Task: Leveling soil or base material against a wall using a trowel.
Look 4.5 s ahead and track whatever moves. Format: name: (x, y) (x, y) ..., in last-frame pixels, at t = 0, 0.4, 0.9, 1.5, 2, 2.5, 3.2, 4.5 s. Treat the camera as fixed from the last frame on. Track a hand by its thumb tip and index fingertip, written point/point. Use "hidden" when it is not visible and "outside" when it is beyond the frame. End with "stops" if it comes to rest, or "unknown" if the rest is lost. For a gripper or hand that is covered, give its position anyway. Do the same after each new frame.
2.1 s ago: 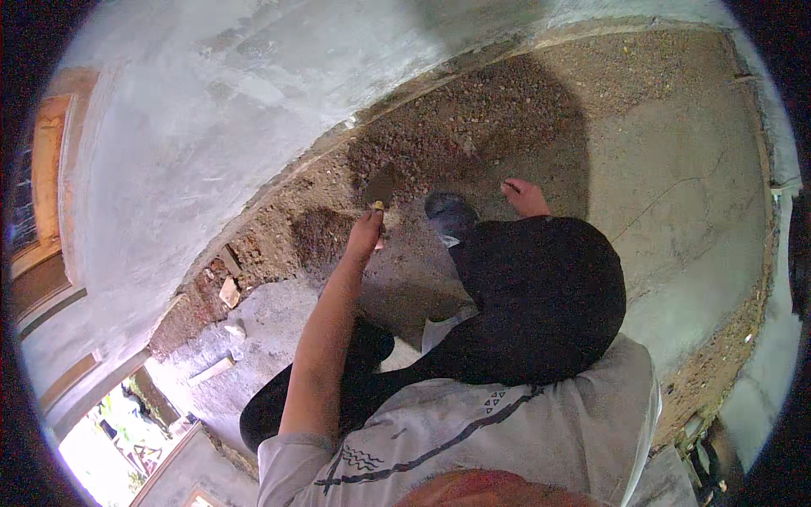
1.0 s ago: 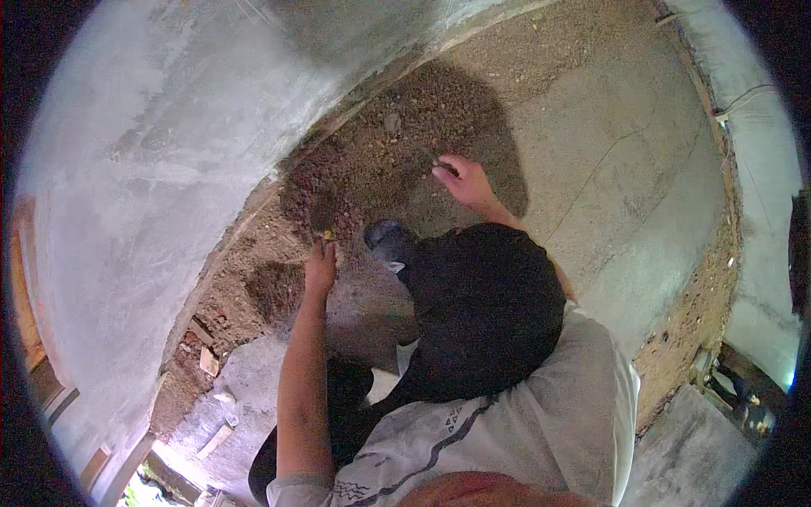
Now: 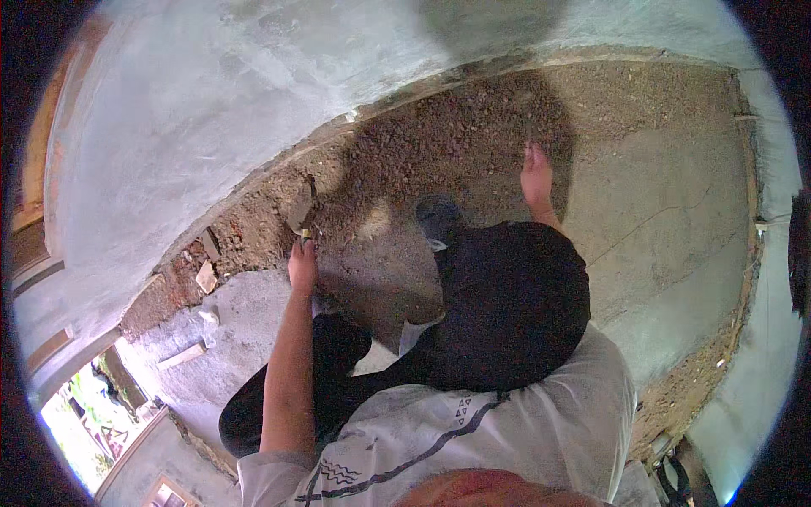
pointed trowel with yellow and black handle: (304, 222) (305, 258) (313, 265) stops
small hammer with orange grip: (528, 137) (541, 130) (558, 140) (563, 149) (562, 149) (555, 131) (543, 142) (500, 175)
left hand: (320, 241)/(313, 240) (323, 275)/(303, 268) (329, 286)/(320, 283) stops
right hand: (536, 155)/(539, 150) (538, 147)/(541, 140) (554, 151)/(559, 145) (558, 159)/(566, 155) (555, 163)/(560, 158) (552, 143)/(556, 128) (535, 151)/(537, 136) (508, 192)/(507, 174)

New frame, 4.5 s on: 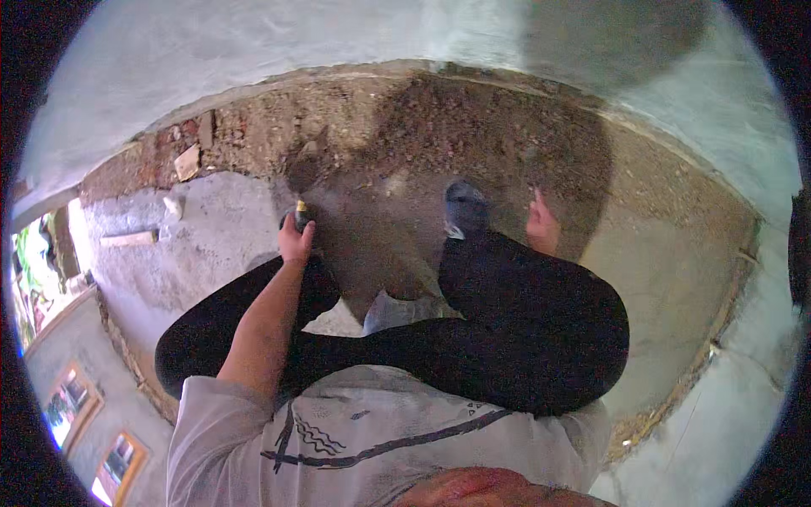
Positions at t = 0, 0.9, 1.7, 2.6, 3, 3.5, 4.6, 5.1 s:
pointed trowel with yellow and black handle: (302, 193) (432, 148) (346, 129) (333, 121) (335, 123) (314, 130) (314, 143) (486, 126)
small hammer with orange grip: (532, 186) (513, 179) (511, 179) (510, 179) (517, 186) (512, 178) (518, 181) (501, 177)
left hand: (312, 223)/(298, 214) (424, 173)/(413, 160) (346, 151)/(333, 149) (327, 141)/(317, 143) (325, 135)/(331, 149) (318, 154)/(310, 157) (306, 157)/(304, 167) (481, 146)/(463, 136)
right hand: (533, 205)/(539, 188) (511, 198)/(517, 179) (510, 199)/(516, 181) (507, 197)/(511, 178) (512, 202)/(517, 184) (511, 198)/(516, 180) (508, 192)/(515, 173) (504, 201)/(507, 184)

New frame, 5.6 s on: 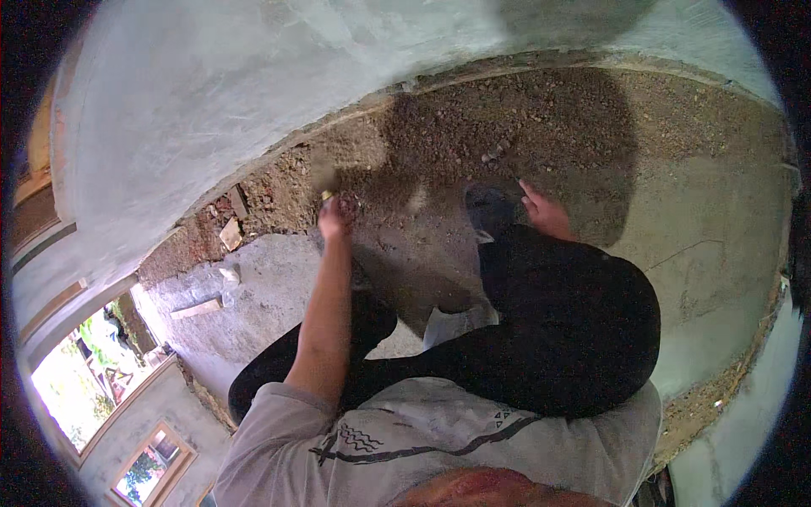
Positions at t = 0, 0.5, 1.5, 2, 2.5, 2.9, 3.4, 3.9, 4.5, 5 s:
pointed trowel with yellow and black handle: (326, 189) (340, 207) (306, 199) (194, 231) (212, 272) (274, 231) (306, 227) (302, 227) (305, 228) (307, 233)
small hammer with orange grip: (514, 176) (504, 174) hidden hidden (547, 103) (209, 142) (387, 185) (324, 177) (355, 191) (347, 197)
left hand: (328, 195)/(332, 202) (345, 232)/(339, 230) (294, 227)/(291, 224) (195, 241)/(201, 250) (213, 273)/(216, 284) (279, 241)/(279, 242) (325, 239)/(313, 232) (323, 247)/(308, 239) stops
right hand: (521, 196)/(517, 179) (513, 198)/(511, 180) (516, 183)/(516, 164) (555, 159)/(551, 134) (625, 169)/(597, 106) (282, 201)/(276, 162) (397, 191)/(406, 193) (334, 195)/(334, 178) (364, 202)/(366, 188) (357, 207)/(361, 194)

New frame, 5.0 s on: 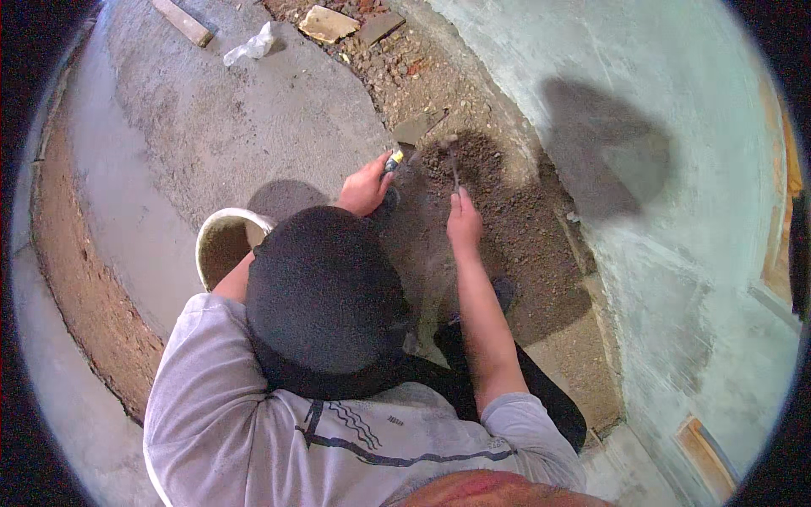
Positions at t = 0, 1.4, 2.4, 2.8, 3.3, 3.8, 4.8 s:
small hammer with orange grip: (456, 180) (450, 186) (494, 166) (508, 154) (507, 151) (497, 145) (503, 156)
right hand: (456, 198)/(462, 191) (450, 203)/(456, 195) (492, 181)/(497, 178) (503, 168)/(510, 161) (502, 173)/(510, 161) (498, 169)/(504, 156) (502, 178)/(505, 163)

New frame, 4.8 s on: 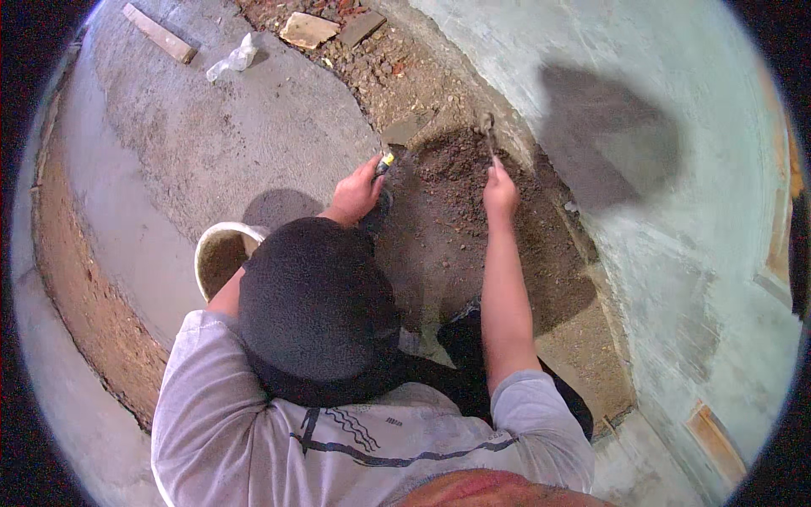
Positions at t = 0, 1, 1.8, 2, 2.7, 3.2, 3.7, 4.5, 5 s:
pointed trowel with yellow and black handle: (393, 148) (420, 134) (431, 135) (442, 141) (399, 146) (403, 147) (404, 144) (399, 145) (395, 144)
small hammer with orange grip: (492, 150) (482, 153) (469, 177) (469, 177) (469, 170) (470, 172) (468, 165) (451, 159) (460, 150)
left hand: (381, 179)/(377, 156) (386, 143)/(411, 132) (396, 153)/(419, 142) (397, 154)/(422, 141) (395, 180)/(388, 158) (394, 182)/(386, 160) (396, 180)/(389, 157) (391, 180)/(383, 156) (387, 179)/(380, 156)
right hand: (493, 172)/(495, 156) (486, 171)/(491, 160) (309, 154)/(315, 134) (278, 149)/(266, 159) (460, 195)/(473, 192) (462, 183)/(468, 183) (466, 175)/(469, 181) (450, 171)/(451, 177) (457, 167)/(455, 168)

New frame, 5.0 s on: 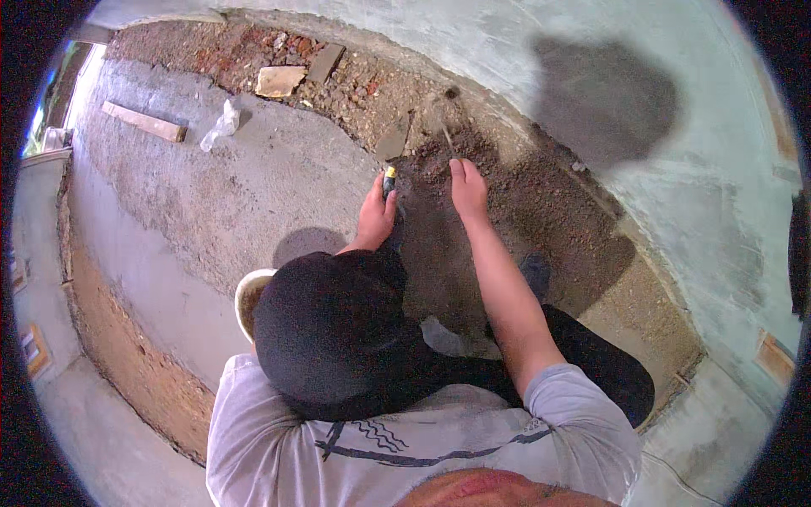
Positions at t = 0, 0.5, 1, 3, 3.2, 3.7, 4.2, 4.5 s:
pointed trowel with yellow and black handle: (392, 160) (388, 163) (388, 160) (524, 189) (519, 170) (594, 176) (665, 263) (618, 300)
small hammer with orange grip: (450, 147) (439, 129) (453, 161) (581, 223) stops
left hand: (394, 194)/(382, 175) (392, 196)/(380, 177) (393, 194)/(383, 175) (497, 240)/(495, 177) (484, 221)/(482, 165) (549, 242)/(555, 161) (479, 373)/(530, 285) (410, 415)/(434, 331)
right hand: (455, 164)/(455, 165) (446, 139)/(446, 139) (456, 168)/(457, 176) (579, 215)/(574, 214) (577, 206)/(567, 201) (583, 197)/(545, 170) (648, 295)/(652, 287) (607, 302)/(607, 304)

